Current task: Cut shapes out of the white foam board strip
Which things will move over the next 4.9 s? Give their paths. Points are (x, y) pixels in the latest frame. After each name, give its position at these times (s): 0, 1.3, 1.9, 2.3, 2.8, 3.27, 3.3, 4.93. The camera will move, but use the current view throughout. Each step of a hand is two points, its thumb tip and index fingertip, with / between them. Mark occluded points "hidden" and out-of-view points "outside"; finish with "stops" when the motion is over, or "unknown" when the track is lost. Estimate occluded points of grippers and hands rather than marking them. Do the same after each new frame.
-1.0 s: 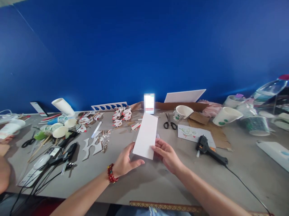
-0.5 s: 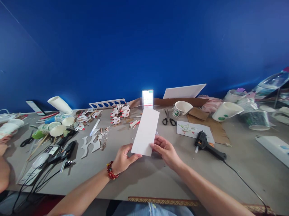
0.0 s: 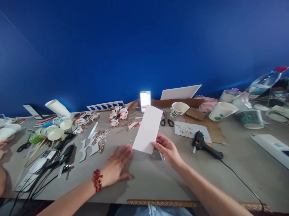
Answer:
white foam board strip: (148, 130) (143, 160) (144, 160) (149, 157) (149, 157) (149, 157) (149, 157) (153, 158)
lilac pen-style craft knife: (161, 153) (156, 139) (161, 144) (168, 143) (158, 147) (149, 148) (152, 144) (167, 151)
left hand: (132, 178)/(135, 153) (141, 145)/(142, 140) (140, 144)/(136, 138) (140, 143)/(137, 139) (140, 143)/(138, 138) (140, 144)/(138, 139) (140, 144)/(138, 139) (143, 147)/(141, 141)
right hand: (154, 141)/(152, 137) (158, 143)/(156, 133) (160, 137)/(155, 136) (161, 140)/(159, 142) (153, 146)/(150, 134) (157, 139)/(152, 139) (157, 139)/(153, 139) (156, 149)/(152, 143)

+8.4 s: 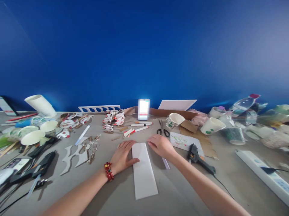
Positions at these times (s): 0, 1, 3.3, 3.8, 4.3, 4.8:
black and clear ink pen: hidden hidden hidden (168, 161) (164, 169) (161, 182)
left hand: (139, 160)/(136, 143) (140, 161)/(139, 147) (110, 150)/(112, 156) (135, 162)/(134, 140) (141, 170)/(138, 146) (138, 166)/(135, 142)
right hand: (150, 142)/(148, 143) (150, 159)/(146, 150) unknown

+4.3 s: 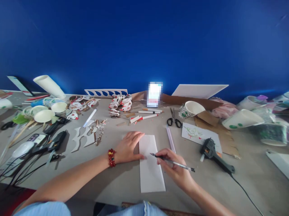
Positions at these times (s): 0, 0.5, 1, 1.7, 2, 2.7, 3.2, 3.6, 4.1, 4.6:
white foam board strip: (151, 162) (151, 162) (149, 152) (149, 157) (144, 143) stops
black and clear ink pen: (173, 162) (168, 176) (167, 173) (170, 180) (169, 180) (162, 153) (158, 137) stops
left hand: (146, 158)/(145, 133) (143, 154)/(142, 130) (141, 149)/(140, 129) (139, 144)/(141, 128) (139, 144)/(144, 135) (144, 163)/(145, 139) (142, 146)/(143, 129) (143, 149)/(143, 126) stops
right hand: (158, 158)/(156, 156) (158, 169)/(150, 163) (160, 171)/(150, 164) (158, 173)/(150, 170) (157, 173)/(150, 170) (149, 154)/(149, 154) (148, 138)/(148, 138) (149, 137)/(148, 138) stops

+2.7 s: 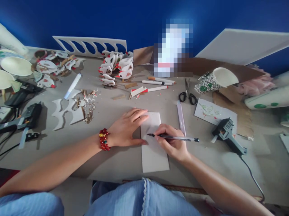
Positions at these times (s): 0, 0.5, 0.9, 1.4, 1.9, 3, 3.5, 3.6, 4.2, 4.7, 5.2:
black and clear ink pen: (173, 137) (170, 117) (168, 114) (167, 115) (166, 115) (168, 115) (169, 115) (169, 115) (172, 114) (172, 114) (174, 114)
left hand: (148, 146)/(151, 118) (147, 126)/(148, 105) (148, 130)/(148, 101) stops
right hand: (156, 136)/(155, 137) (156, 117)/(155, 117) (156, 116)/(155, 118) (155, 117)/(153, 118) (155, 117)/(153, 119) (156, 117)/(154, 119) (157, 117)/(155, 120) (157, 117)/(155, 119) (158, 117)/(157, 120) (160, 117)/(158, 119) (161, 117)/(160, 120)

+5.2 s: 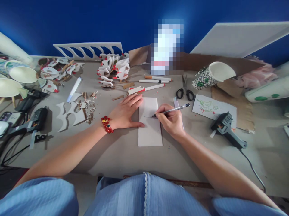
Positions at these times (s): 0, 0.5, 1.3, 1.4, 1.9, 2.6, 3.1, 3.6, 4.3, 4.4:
black and clear ink pen: (171, 110) (172, 109) (177, 109) (178, 109) (178, 108) (165, 109) (163, 110) (164, 110) stops
left hand: (145, 128)/(147, 100) (145, 128)/(146, 100) (145, 128)/(146, 99) (145, 129)/(145, 97) (147, 137)/(145, 99) stops
right hand: (158, 114)/(158, 117) (159, 114)/(158, 117) (162, 112)/(161, 115) (164, 110)/(163, 113) (161, 109)/(161, 109) (154, 110)/(153, 112) stops

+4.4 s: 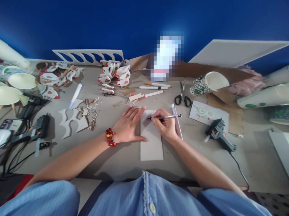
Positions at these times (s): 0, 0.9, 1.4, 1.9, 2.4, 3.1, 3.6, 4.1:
black and clear ink pen: (165, 117) (166, 116) (168, 117) (170, 116) (171, 115) (171, 115) (176, 114) (188, 123)
right hand: (154, 119)/(153, 120) (155, 118)/(155, 121) (157, 117)/(157, 121) (158, 117)/(158, 121) (160, 116)/(160, 120) (161, 116)/(160, 120) (165, 113)/(164, 114) (171, 118)/(172, 118)

